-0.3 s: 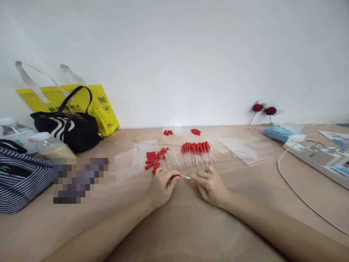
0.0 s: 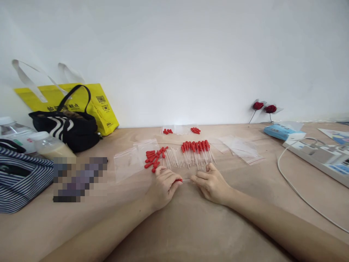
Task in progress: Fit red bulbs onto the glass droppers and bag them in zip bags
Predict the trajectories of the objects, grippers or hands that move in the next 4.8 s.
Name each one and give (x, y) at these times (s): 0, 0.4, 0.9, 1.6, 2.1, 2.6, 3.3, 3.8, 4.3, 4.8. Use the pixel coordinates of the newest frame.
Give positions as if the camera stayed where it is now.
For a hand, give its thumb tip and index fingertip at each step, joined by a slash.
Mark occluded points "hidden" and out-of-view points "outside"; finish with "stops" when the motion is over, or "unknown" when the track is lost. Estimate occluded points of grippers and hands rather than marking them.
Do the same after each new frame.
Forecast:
red rubber bulb: (179, 180) (179, 181) (177, 177) (165, 157) (138, 154) (143, 154) stops
clear glass dropper tube: (187, 180) (186, 181) (187, 177) (178, 170) (136, 167) (139, 168) stops
red rubber bulb: hidden hidden hidden hidden hidden hidden (158, 154) (175, 162) (182, 173) (180, 174)
clear glass dropper tube: hidden hidden hidden hidden hidden hidden hidden (202, 164) (191, 172) (189, 173)
left hand: (180, 180)/(181, 184) (181, 182)/(181, 185) (181, 180)/(180, 180) (175, 158)/(172, 159) (145, 159)/(138, 152) (145, 158)/(140, 155) (168, 155)/(159, 156) (176, 164)/(173, 165) (182, 175)/(184, 173) (182, 176)/(183, 176)
right hand: (197, 180)/(190, 182) (195, 182)/(189, 184) (193, 180)/(188, 181) (187, 179)/(187, 178) (183, 158)/(182, 161) (185, 156)/(186, 158) (183, 155)/(186, 158) (205, 166)/(199, 164) (199, 175)/(191, 174) (197, 178)/(190, 177)

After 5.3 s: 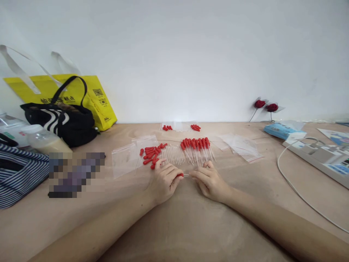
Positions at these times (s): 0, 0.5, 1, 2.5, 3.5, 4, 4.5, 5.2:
red rubber bulb: (180, 175) (181, 177) (176, 162) (139, 152) stops
clear glass dropper tube: (188, 175) (188, 177) (187, 170) hidden hidden (136, 164) stops
red rubber bulb: hidden hidden hidden (170, 154) (193, 169) (198, 167) (193, 171) (192, 176)
clear glass dropper tube: hidden hidden hidden hidden hidden (167, 158) (183, 172) (183, 175)
left hand: (183, 176)/(183, 178) (183, 178)/(184, 179) (185, 164)/(180, 164) (170, 157)/(166, 162) (167, 154)/(161, 159) (170, 148)/(167, 151) (177, 172)/(180, 173) (175, 173)/(183, 175)
right hand: (198, 177)/(189, 178) (195, 178)/(187, 179) (189, 176)/(186, 175) (193, 169)/(190, 168) (193, 172)/(193, 172) (195, 168)/(193, 168) (191, 174)/(187, 171) (189, 178)/(187, 177)

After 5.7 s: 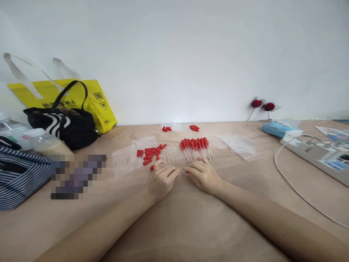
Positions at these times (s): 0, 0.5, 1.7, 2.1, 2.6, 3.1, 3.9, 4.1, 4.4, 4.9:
red rubber bulb: (188, 172) (189, 172) (188, 174) (192, 167) (136, 151) (137, 151) stops
clear glass dropper tube: (182, 172) (183, 172) (182, 174) (180, 167) (135, 164) hidden hidden hidden hidden hidden
red rubber bulb: hidden hidden hidden hidden (147, 162) (147, 161) (185, 169) (189, 166) (200, 165) (191, 168)
left hand: (178, 171)/(182, 173) (180, 173)/(181, 172) (182, 174)/(180, 176) (177, 169)/(177, 171) (135, 155)/(134, 160) (149, 154)/(144, 156) (186, 173)/(183, 175) (173, 158)/(169, 160) (164, 153)/(160, 153) (170, 157)/(169, 159)
right hand: (188, 173)/(184, 170) (189, 175)/(186, 172) (187, 175)/(184, 175) (184, 181)/(181, 169) (195, 169)/(190, 162) (195, 170)/(189, 165) (186, 169)/(184, 172) (192, 161)/(191, 167) (192, 164)/(197, 169) (188, 172)/(187, 170)

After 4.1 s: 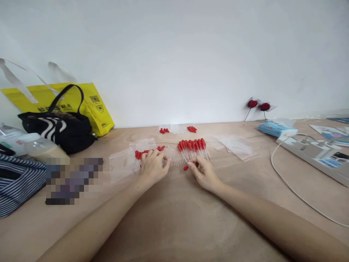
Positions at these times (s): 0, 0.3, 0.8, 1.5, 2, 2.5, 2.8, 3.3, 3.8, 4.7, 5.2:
red rubber bulb: (187, 167) (197, 167) (188, 170) (188, 173) (187, 176) (183, 175) (192, 171) (190, 174) (190, 172) (138, 152) (137, 152)
clear glass dropper tube: hidden hidden (167, 164) (180, 172) (181, 174) (179, 174) (181, 172) (181, 175) (180, 172) (135, 169) hidden
red rubber bulb: hidden hidden hidden hidden hidden hidden hidden hidden (145, 165) (145, 165) (159, 167)
left hand: (170, 160)/(167, 162) (162, 155)/(158, 155) (167, 159)/(166, 161) (172, 172)/(179, 172) (172, 174)/(181, 175) (173, 174)/(181, 175) (175, 173)/(179, 173) (175, 175)/(179, 177) (174, 173)/(178, 174) (141, 160)/(136, 164) (149, 163)/(144, 163)
right hand: (189, 163)/(188, 169) (189, 165)/(194, 171) (186, 173)/(184, 171) (185, 177)/(180, 172) (185, 179)/(183, 176) (182, 177)/(181, 177) (187, 174)/(186, 172) (186, 176)/(185, 177) (187, 175)/(186, 175) (192, 172)/(185, 164) (191, 173)/(186, 169)

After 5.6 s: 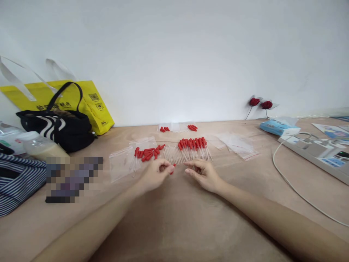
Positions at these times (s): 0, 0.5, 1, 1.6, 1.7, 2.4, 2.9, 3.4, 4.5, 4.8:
red rubber bulb: (173, 168) (194, 162) (197, 161) (188, 169) (187, 170) stops
clear glass dropper tube: hidden hidden (164, 164) (180, 171) stops
left hand: (173, 166)/(171, 172) (171, 156)/(163, 159) (165, 151)/(160, 157) (171, 171)/(178, 170) (171, 171)/(179, 170) (174, 173)/(181, 173) (176, 172)/(180, 170) (177, 173)/(177, 175) stops
right hand: (187, 172)/(183, 166) (195, 160)/(194, 162) (194, 162)/(196, 163) (188, 171)/(183, 169) (187, 173)/(182, 170) (184, 176)/(182, 176) (184, 172)/(184, 171) (187, 175)/(185, 173) stops

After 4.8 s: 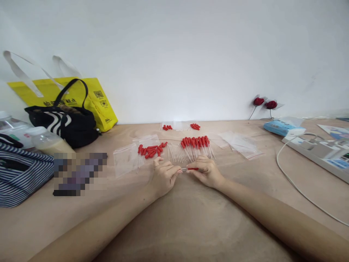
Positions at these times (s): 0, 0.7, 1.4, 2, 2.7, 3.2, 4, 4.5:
red rubber bulb: (193, 169) (155, 139) (148, 144) (141, 148) stops
clear glass dropper tube: (183, 169) (145, 145) hidden hidden hidden hidden hidden hidden
clear glass dropper tube: hidden hidden hidden (170, 156) (193, 166) (189, 161) (186, 165) (187, 166)
red rubber bulb: hidden hidden hidden hidden hidden (155, 156) (179, 167) (179, 165)
left hand: (181, 169)/(181, 173) (147, 148)/(148, 150) (149, 151)/(146, 151) (170, 148)/(167, 150) (184, 166)/(179, 167) (159, 156)/(155, 161) (178, 169)/(182, 166) (178, 168)/(182, 169)
right hand: (188, 172)/(187, 171) (193, 167)/(189, 154) (193, 168)/(187, 163) (193, 170)/(188, 169) (195, 158)/(194, 165) (193, 164)/(187, 161) (191, 169)/(184, 165) (191, 170)/(184, 165)

